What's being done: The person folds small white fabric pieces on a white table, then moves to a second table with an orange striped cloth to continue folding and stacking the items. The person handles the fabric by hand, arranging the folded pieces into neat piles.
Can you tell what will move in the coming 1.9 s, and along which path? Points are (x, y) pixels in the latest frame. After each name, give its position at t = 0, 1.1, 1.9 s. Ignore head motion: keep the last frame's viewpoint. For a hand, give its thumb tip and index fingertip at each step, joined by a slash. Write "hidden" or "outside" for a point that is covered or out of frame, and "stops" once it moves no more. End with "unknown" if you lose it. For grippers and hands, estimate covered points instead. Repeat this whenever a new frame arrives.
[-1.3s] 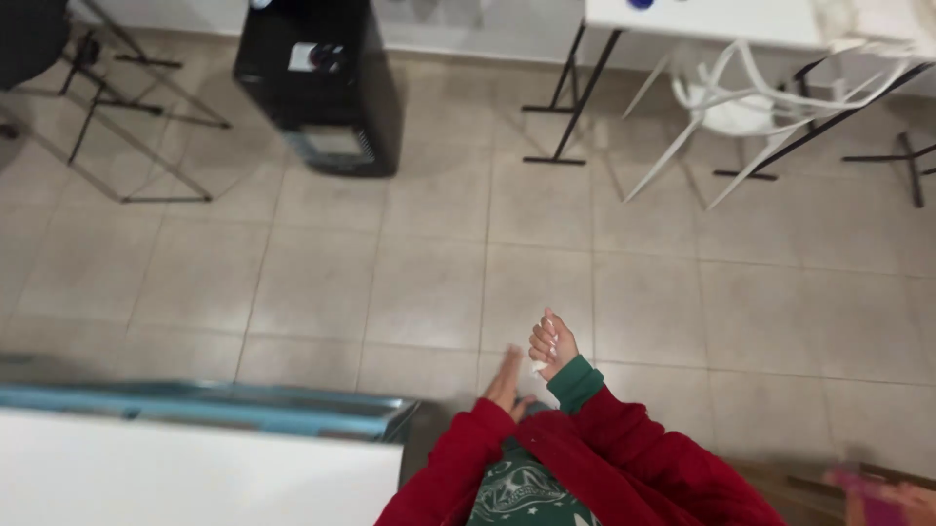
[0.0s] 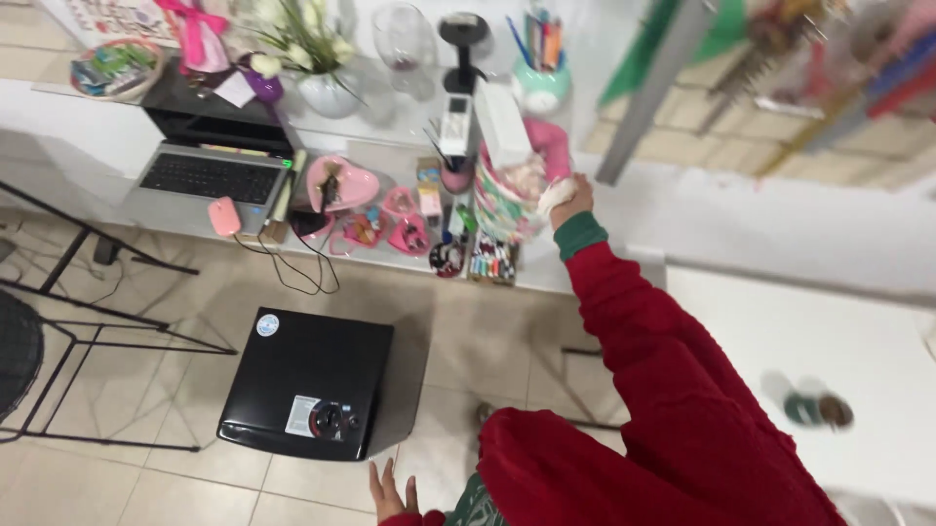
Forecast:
left hand: (414, 474)/(393, 458) outside outside
right hand: (581, 176)/(573, 173) (415, 443)/(388, 444) outside

